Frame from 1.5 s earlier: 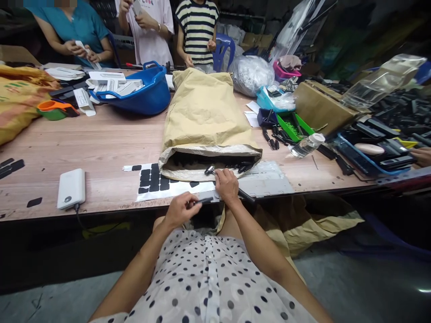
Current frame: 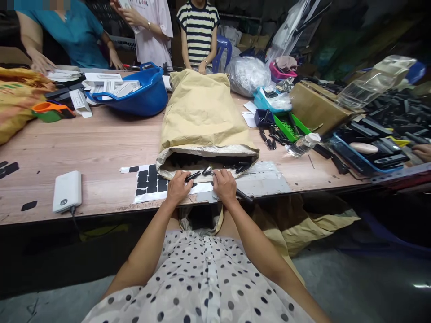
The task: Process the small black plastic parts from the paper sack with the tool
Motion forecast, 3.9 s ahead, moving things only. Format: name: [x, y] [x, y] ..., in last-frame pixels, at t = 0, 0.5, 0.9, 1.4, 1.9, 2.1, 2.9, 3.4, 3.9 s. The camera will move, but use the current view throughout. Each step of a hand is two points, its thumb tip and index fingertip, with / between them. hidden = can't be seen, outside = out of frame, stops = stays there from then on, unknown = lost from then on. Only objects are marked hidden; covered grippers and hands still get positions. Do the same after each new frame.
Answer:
small hammer with black handle: [228, 185] [226, 185] [217, 189] [217, 189] [227, 185] stops
left hand: [190, 180]/[191, 175] [192, 179]/[192, 177] [192, 179]/[193, 177] [191, 181]/[193, 177] [187, 176]/[191, 178] [190, 181]/[193, 182] [204, 201]/[204, 203] [175, 167]/[173, 169] [189, 184]/[188, 181]
right hand: [214, 176]/[211, 172] [216, 176]/[210, 171] [206, 179]/[200, 174] [206, 180]/[199, 175] [216, 176]/[212, 172] stops

